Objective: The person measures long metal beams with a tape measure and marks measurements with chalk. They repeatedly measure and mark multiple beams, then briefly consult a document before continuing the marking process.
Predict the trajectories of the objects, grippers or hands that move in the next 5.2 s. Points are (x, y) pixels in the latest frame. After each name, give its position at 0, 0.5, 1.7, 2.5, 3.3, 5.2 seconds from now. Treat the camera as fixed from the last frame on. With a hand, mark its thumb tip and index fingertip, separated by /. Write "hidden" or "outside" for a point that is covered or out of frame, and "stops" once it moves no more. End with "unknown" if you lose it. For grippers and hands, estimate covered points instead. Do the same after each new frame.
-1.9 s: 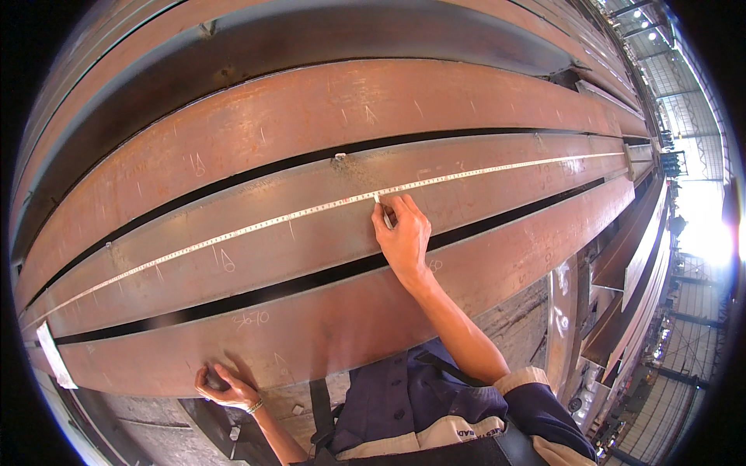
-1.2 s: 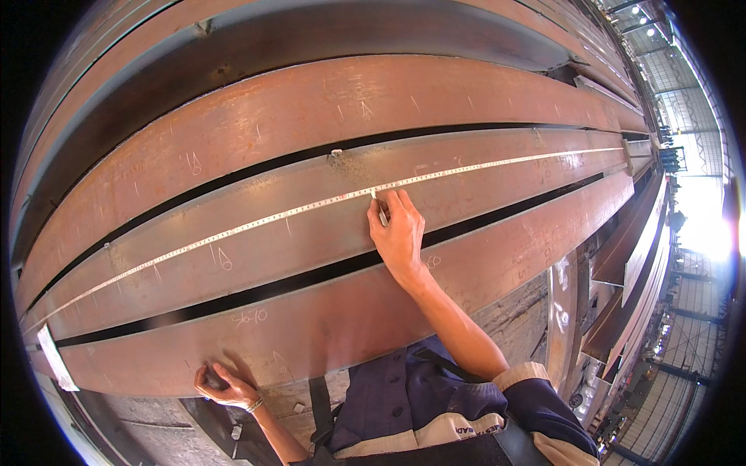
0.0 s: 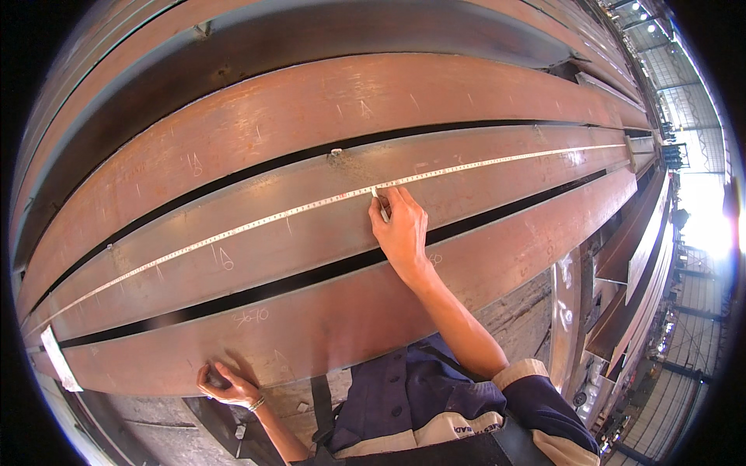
white chalk stick: (374, 192) hidden (446, 215) (441, 180) (437, 173) (489, 172)
left hand: (215, 363)/(206, 367) (214, 362)/(206, 367) (211, 355)/(202, 359) (209, 352)/(198, 357) (205, 354)/(196, 359) (196, 356)/(188, 361)
right hand: (378, 201)/(381, 196) (384, 209)/(387, 203) (449, 221)/(452, 216) (443, 187)/(445, 181) (441, 180)/(442, 177) (491, 176)/(493, 177)

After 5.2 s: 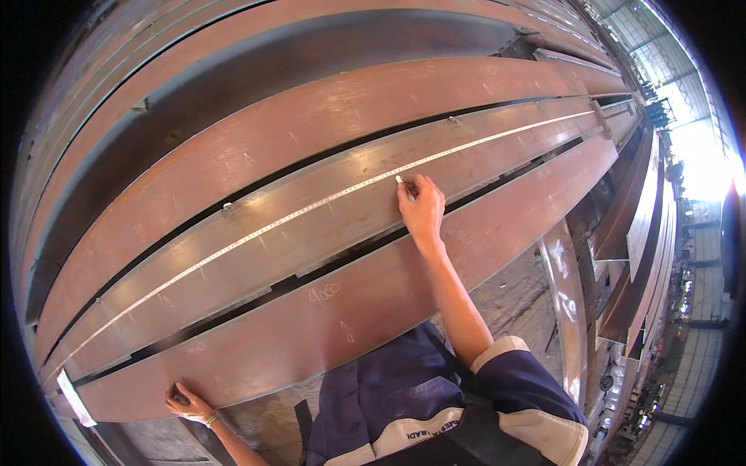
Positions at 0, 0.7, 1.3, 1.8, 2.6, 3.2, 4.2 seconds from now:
white chalk stick: (399, 179) (398, 172) (424, 182) (439, 169) (449, 154) (449, 154) (490, 185)
left hand: (175, 382)/(171, 387) (176, 382)/(171, 388) (175, 382)/(170, 388) (171, 391)/(168, 399) (188, 410)/(196, 404) (184, 408)/(196, 406) (190, 398)/(196, 387)
right hand: (401, 184)/(406, 183) (402, 177)/(406, 174) (428, 183)/(432, 180) (444, 175)/(447, 172) (454, 160)/(456, 157) (452, 159)/(454, 156) (497, 189)/(497, 185)

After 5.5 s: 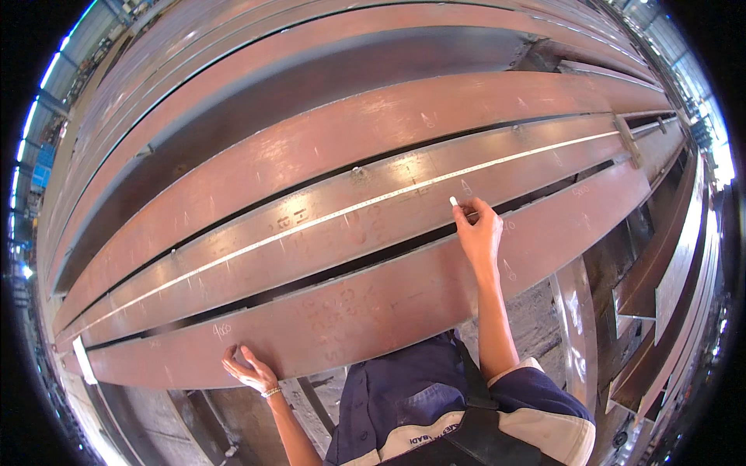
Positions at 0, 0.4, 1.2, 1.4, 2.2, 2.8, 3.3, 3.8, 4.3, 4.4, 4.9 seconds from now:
white chalk stick: (453, 202) (427, 202) (416, 194) (416, 194) (437, 198) (455, 202) (458, 204) (458, 202) (475, 181) (475, 177) (474, 174)
right hand: (458, 208)/(462, 209) (430, 208)/(434, 203) (419, 201)/(421, 196) (419, 201)/(421, 195) (441, 200)/(444, 195) (460, 207)/(465, 206) (460, 208)/(465, 205) (462, 207)/(466, 206) (479, 186)/(483, 187) (480, 181)/(484, 182) (478, 180)/(482, 181)

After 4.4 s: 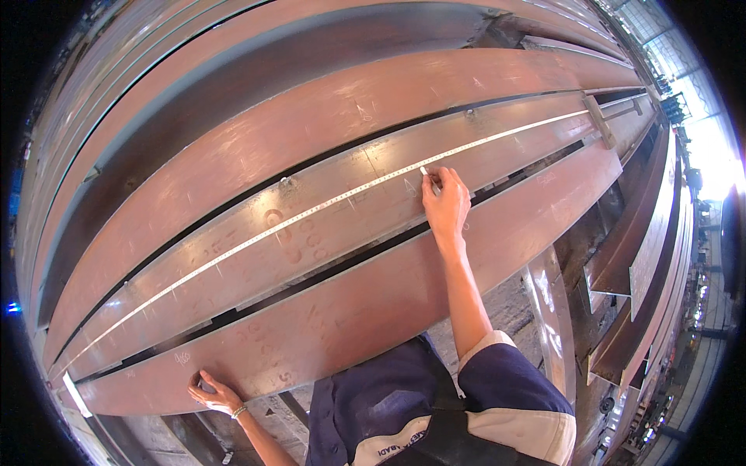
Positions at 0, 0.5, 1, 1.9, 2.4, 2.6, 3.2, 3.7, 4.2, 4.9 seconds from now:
white chalk stick: (423, 171) (421, 169) (421, 169) (478, 197) (534, 278) (534, 294) hidden hidden (549, 223) (524, 201)
left hand: (200, 371)/(196, 375) (201, 372)/(197, 377) (200, 372)/(196, 377) (199, 369)/(194, 373) (237, 370)/(229, 366) (287, 362)/(276, 359) (320, 320)/(303, 322) (306, 314)/(290, 319) (315, 317)/(297, 324) (323, 324)/(305, 333)
right hand: (429, 176)/(433, 176) (426, 175)/(431, 175) (425, 175)/(429, 174) (487, 199)/(489, 198) (535, 282)/(536, 273) (532, 299)/(535, 290) (492, 327)/(493, 328) (517, 306)/(516, 308) (555, 222)/(548, 225) (524, 198)/(523, 204)

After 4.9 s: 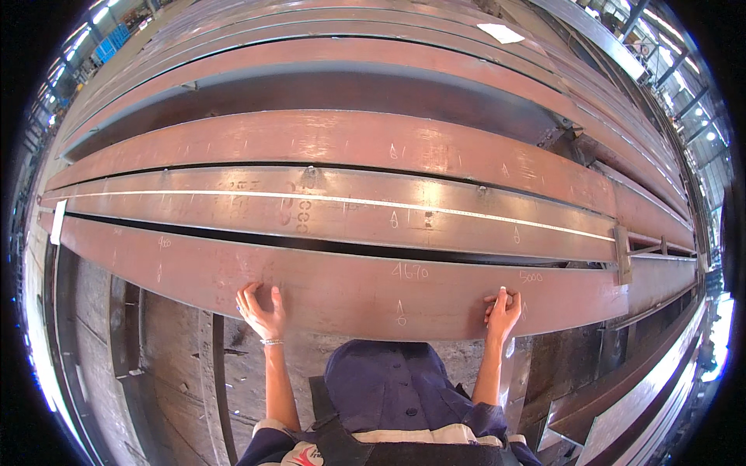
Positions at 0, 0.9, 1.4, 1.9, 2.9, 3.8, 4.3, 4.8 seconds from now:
white chalk stick: (502, 290) (468, 254) (461, 229) (467, 224) (469, 224) (483, 240) (498, 268) (518, 272)
left hand: (274, 286)/(259, 285) (269, 290)/(257, 290) (265, 291)/(257, 292) (264, 293)/(255, 295) (261, 296)/(253, 297) (262, 293)/(253, 295) stops
right hand: (503, 287)/(500, 293) (465, 256)/(470, 254) (461, 234)/(466, 240) (468, 229)/(471, 231) (469, 229)/(473, 227) (487, 241)/(490, 244) (499, 272)/(503, 272) (519, 276)/(520, 278)

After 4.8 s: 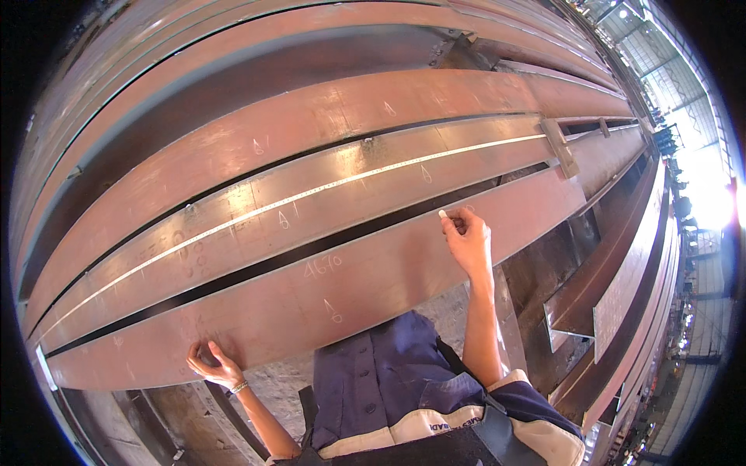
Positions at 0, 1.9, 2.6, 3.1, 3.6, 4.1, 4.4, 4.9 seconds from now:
white chalk stick: (443, 214) (439, 191) (439, 190) (439, 190) (441, 193) stops
left hand: (208, 342)/(197, 344) (218, 332)/(204, 339) stops
right hand: (445, 219)/(448, 219) (442, 194)/(442, 195) (441, 193)/(442, 197) (441, 193)/(443, 197) (443, 197)/(444, 200) stops

